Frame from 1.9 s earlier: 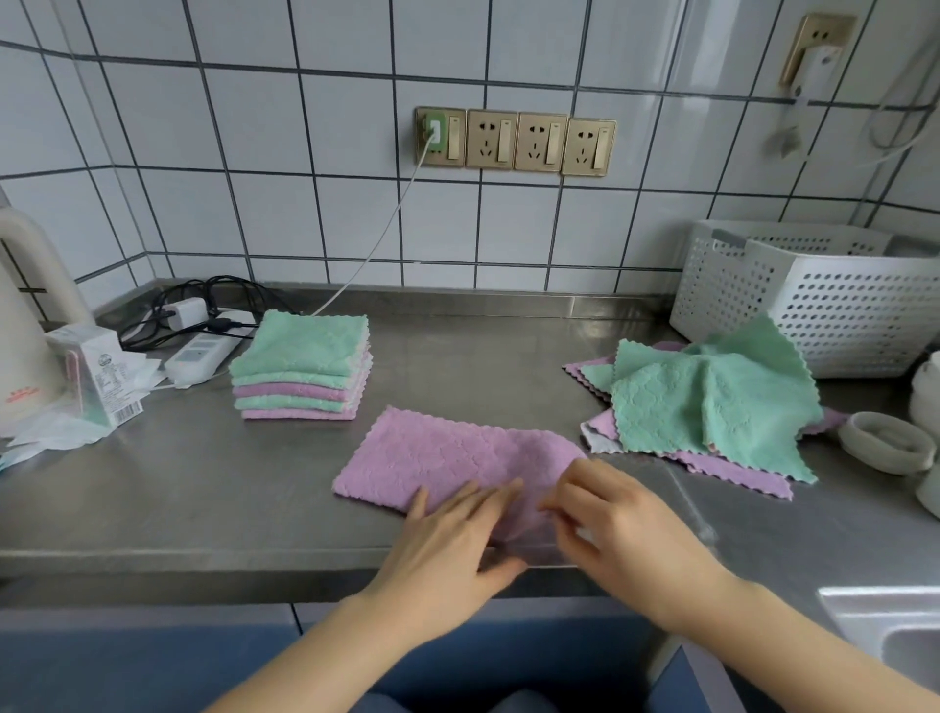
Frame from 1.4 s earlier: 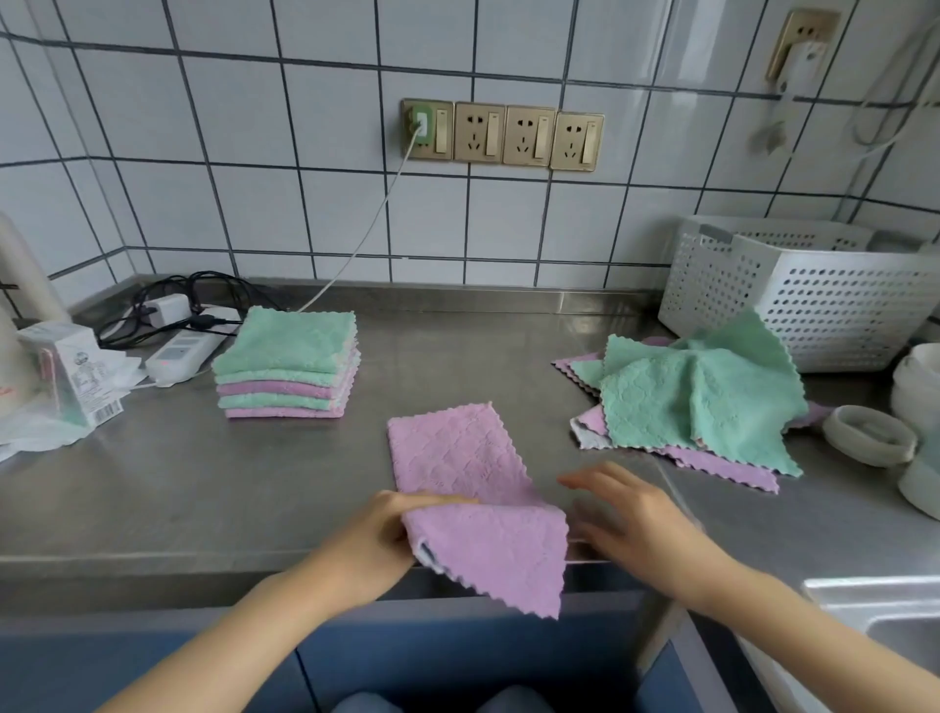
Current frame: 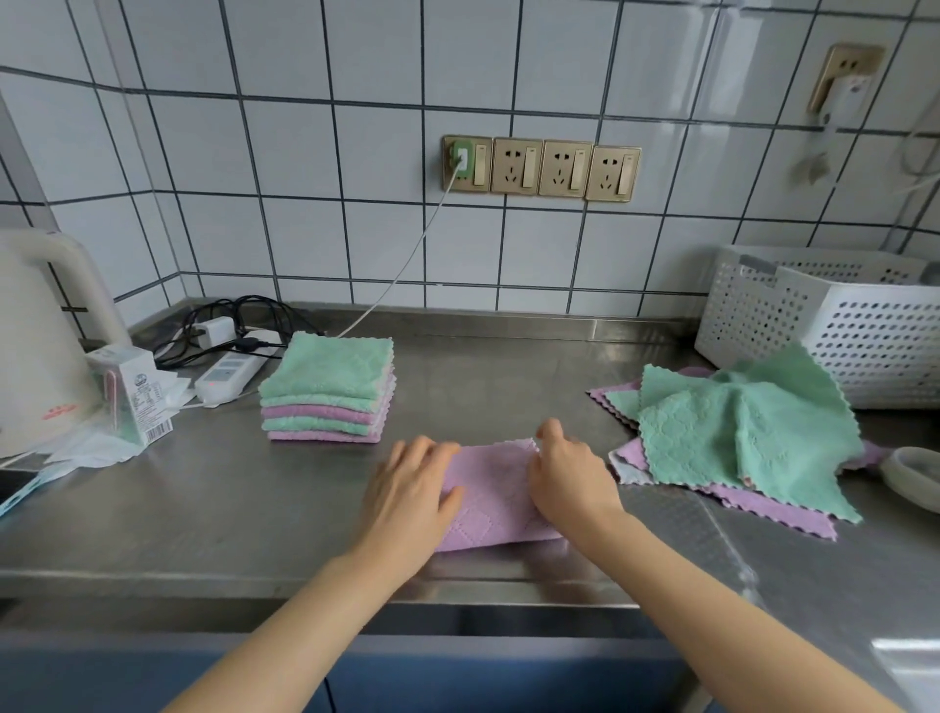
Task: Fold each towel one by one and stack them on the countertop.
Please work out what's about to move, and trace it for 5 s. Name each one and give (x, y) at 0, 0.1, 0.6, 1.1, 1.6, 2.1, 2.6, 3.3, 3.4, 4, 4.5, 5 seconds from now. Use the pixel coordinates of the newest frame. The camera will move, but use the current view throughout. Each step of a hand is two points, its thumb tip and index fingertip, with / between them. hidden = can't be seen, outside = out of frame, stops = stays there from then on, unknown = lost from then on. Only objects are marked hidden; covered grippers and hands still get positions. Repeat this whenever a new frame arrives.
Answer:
purple and gray towel: (492, 495) (486, 496) (484, 496) (419, 395) (331, 361) (330, 359) stops
green and pink towel: (745, 429) (745, 429) (745, 429) (745, 429) (745, 429) (745, 429) (745, 429) (745, 429) (745, 429) (735, 403) (669, 343) (547, 438)
left hand: (459, 484)/(456, 446) (469, 500)/(467, 467) (448, 487)/(435, 430) (384, 389)/(382, 362) (293, 363)/(292, 360) (286, 353)/(296, 345) (317, 334)/(326, 312) (657, 450)/(667, 435) (683, 471)/(691, 444) (727, 457)/(701, 434) (576, 296)/(608, 263) (435, 280)/(436, 284)
right hand: (548, 454)/(549, 445) (523, 466)/(528, 444) (532, 489)/(534, 448) (470, 407)/(477, 417) (373, 377)/(382, 383) (379, 361)/(377, 341) (435, 377)/(436, 360) (748, 481)/(756, 447) (744, 503)/(760, 467) (807, 404)/(819, 421) (841, 350)/(846, 330) (718, 297)/(714, 334)

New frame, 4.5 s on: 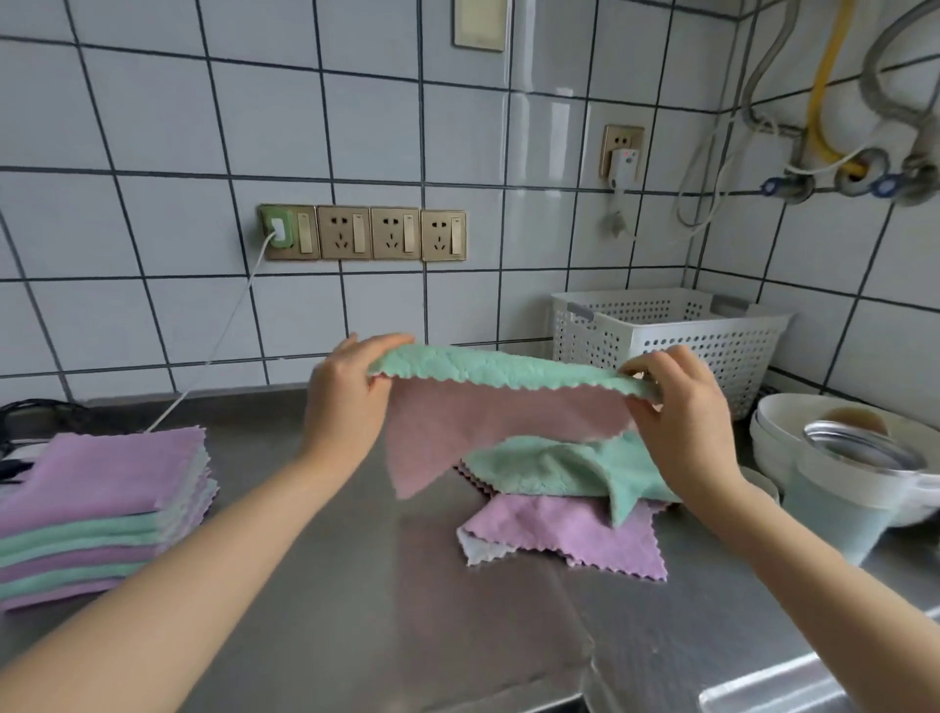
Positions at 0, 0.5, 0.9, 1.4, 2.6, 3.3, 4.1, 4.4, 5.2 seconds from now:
green and pink towel: (507, 397) (375, 531) (346, 611) (348, 582) (318, 588) (293, 639) (318, 601) (323, 604) (319, 609)
left hand: (379, 373)/(405, 336) (171, 386)/(178, 389) (194, 518)/(176, 532) (309, 611)/(324, 539) (147, 704)/(177, 677) outside (155, 588)/(151, 615) (168, 617)/(157, 605) (160, 658)/(168, 606)
right hand: (628, 397)/(628, 378) (496, 367)/(500, 405) (448, 478)/(458, 497) (385, 574)/(376, 575) (344, 691)/(367, 594) (475, 683)/(414, 664) (437, 525)/(445, 550) (435, 536)/(450, 556) (443, 535)/(457, 525)

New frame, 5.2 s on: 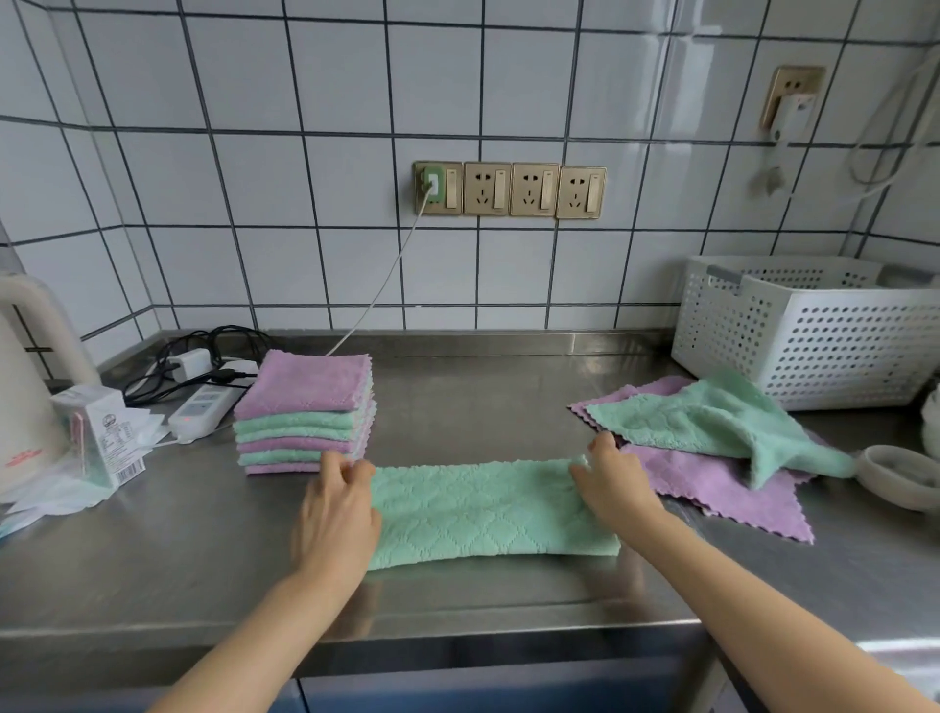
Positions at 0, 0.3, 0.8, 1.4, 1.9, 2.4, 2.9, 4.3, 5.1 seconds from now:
green and pink towel: (482, 512) (478, 510) (478, 510) (503, 532) (453, 509) (453, 496) (462, 502) (343, 331) (304, 373)
left hand: (363, 526)/(367, 488) (509, 571)/(503, 508) (482, 592)/(454, 515) (492, 562)/(511, 556) (418, 500)/(406, 519) (391, 460)/(385, 480) (428, 501)/(428, 469) (288, 323)/(286, 291) (272, 376)/(273, 354)
right hand: (584, 470)/(597, 463) (515, 549)/(509, 531) (604, 563)/(595, 560) (620, 541)/(587, 509) (508, 502)/(522, 530) (515, 459)/(514, 479) (504, 468)/(509, 458) (392, 343)/(401, 326) (352, 378)/(345, 343)

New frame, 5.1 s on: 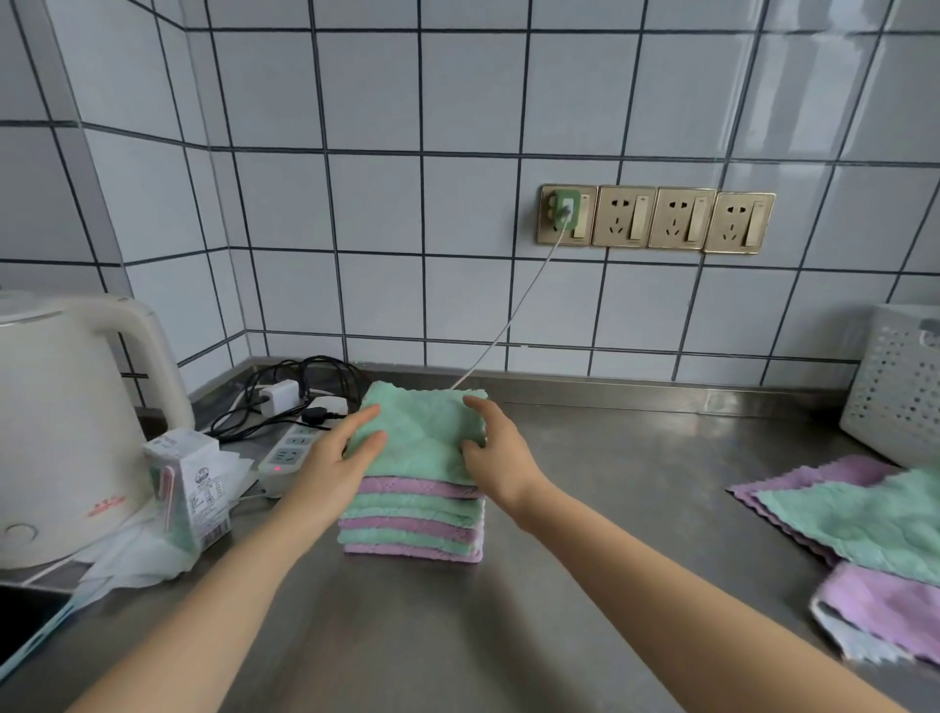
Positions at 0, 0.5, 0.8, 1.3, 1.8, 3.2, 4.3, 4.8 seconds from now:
green and pink towel: (874, 520) (874, 520) (874, 520) (874, 520) (913, 539) (743, 630) (647, 605) (637, 598)
left hand: (385, 433)/(385, 403) (410, 413)/(408, 378) (654, 471)/(659, 433) outside/(939, 565) outside (787, 499)/(667, 406) outside/(671, 644) (492, 676)/(554, 652)
right hand: (477, 441)/(466, 395) (559, 481)/(549, 438) (852, 541)/(819, 514) outside outside outside outside/(747, 696) outside/(791, 695)

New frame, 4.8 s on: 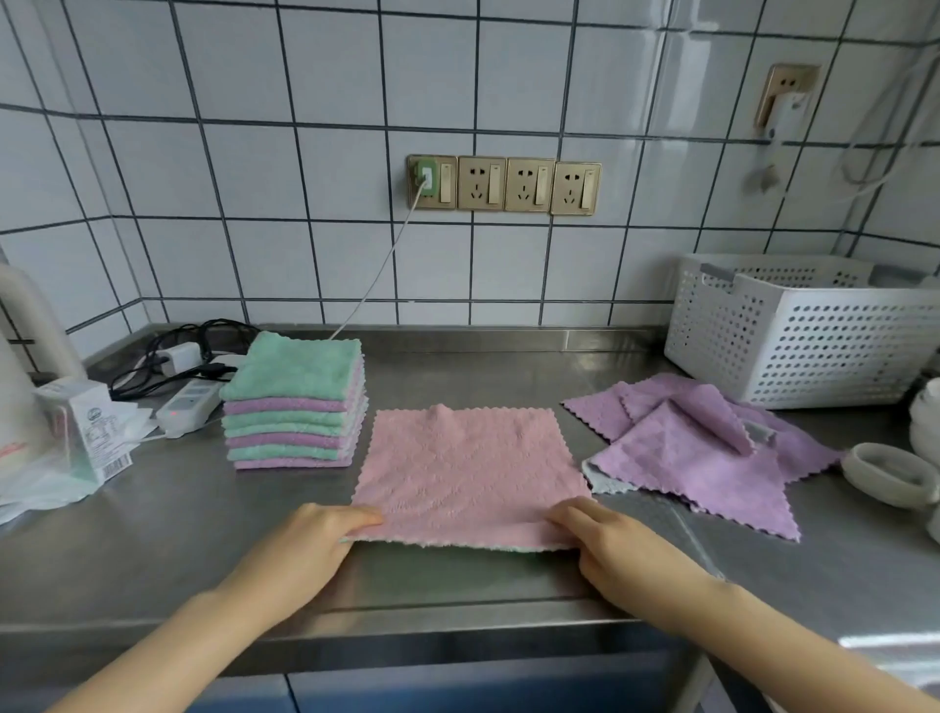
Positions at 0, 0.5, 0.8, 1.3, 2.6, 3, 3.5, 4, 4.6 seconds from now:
green and pink towel: (467, 478) (463, 482) (470, 506) (465, 495) (460, 501) (437, 520) (431, 536) (417, 517) (416, 525)
left hand: (341, 530)/(389, 511) (353, 543)/(363, 549) (342, 497)/(347, 509) (348, 460)/(343, 476) (418, 571)/(403, 509) (515, 594)/(514, 509) (437, 581)/(464, 585) (373, 503)/(382, 510) (368, 510)/(352, 480)
right hand: (583, 546)/(542, 514) (599, 547)/(583, 544) (594, 475)/(604, 498) (570, 460)/(588, 482) (579, 543)/(563, 525) (529, 587)/(524, 595) (541, 593)/(514, 535) (451, 489)/(466, 523) (469, 482)/(475, 507)

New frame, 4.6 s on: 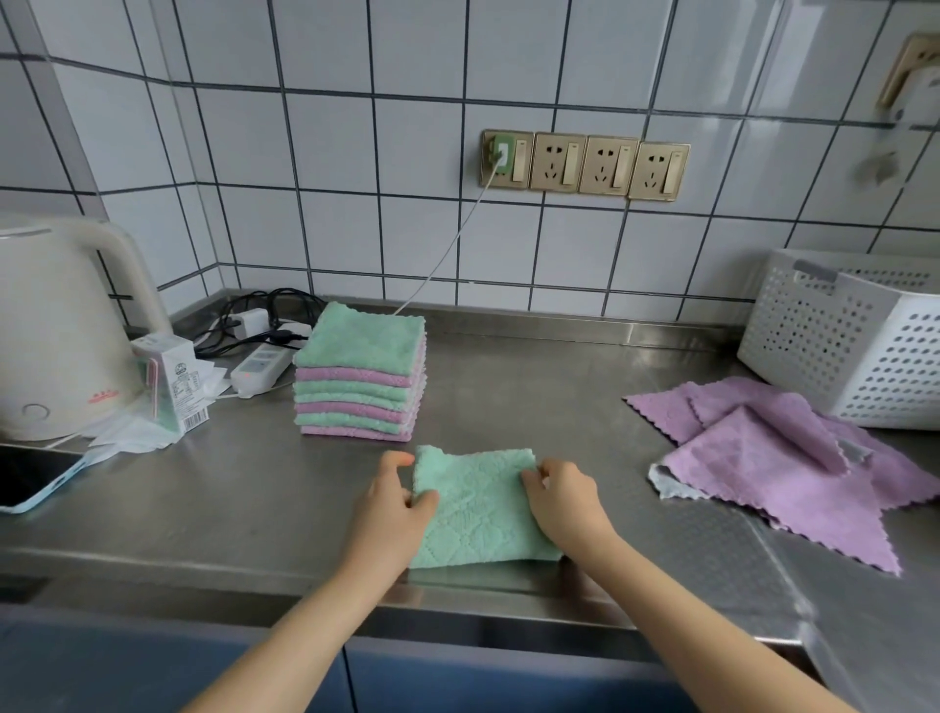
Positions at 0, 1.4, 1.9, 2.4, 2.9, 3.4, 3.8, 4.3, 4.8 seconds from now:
green and pink towel: (479, 507) (410, 365) (363, 332) stops
purple and gray towel: (778, 468) (778, 468) (778, 468) (778, 468) (778, 468) (778, 468) (778, 468) (732, 432) (665, 351)
left hand: (431, 487)/(416, 456) (375, 325)/(351, 291) (323, 314)/(315, 292) (344, 325)/(327, 290) (346, 308)/(349, 281) (633, 467)/(638, 458) (726, 496)/(717, 468) (683, 429)/(678, 432) (574, 233)/(568, 237)
right hand: (532, 470)/(537, 496) (468, 364)/(470, 377) (412, 329)/(412, 330) (403, 335)/(403, 303) (486, 365)/(485, 350) (792, 507)/(792, 486) (860, 576)/(824, 542) (839, 398)/(816, 380) (919, 228)/(898, 258)

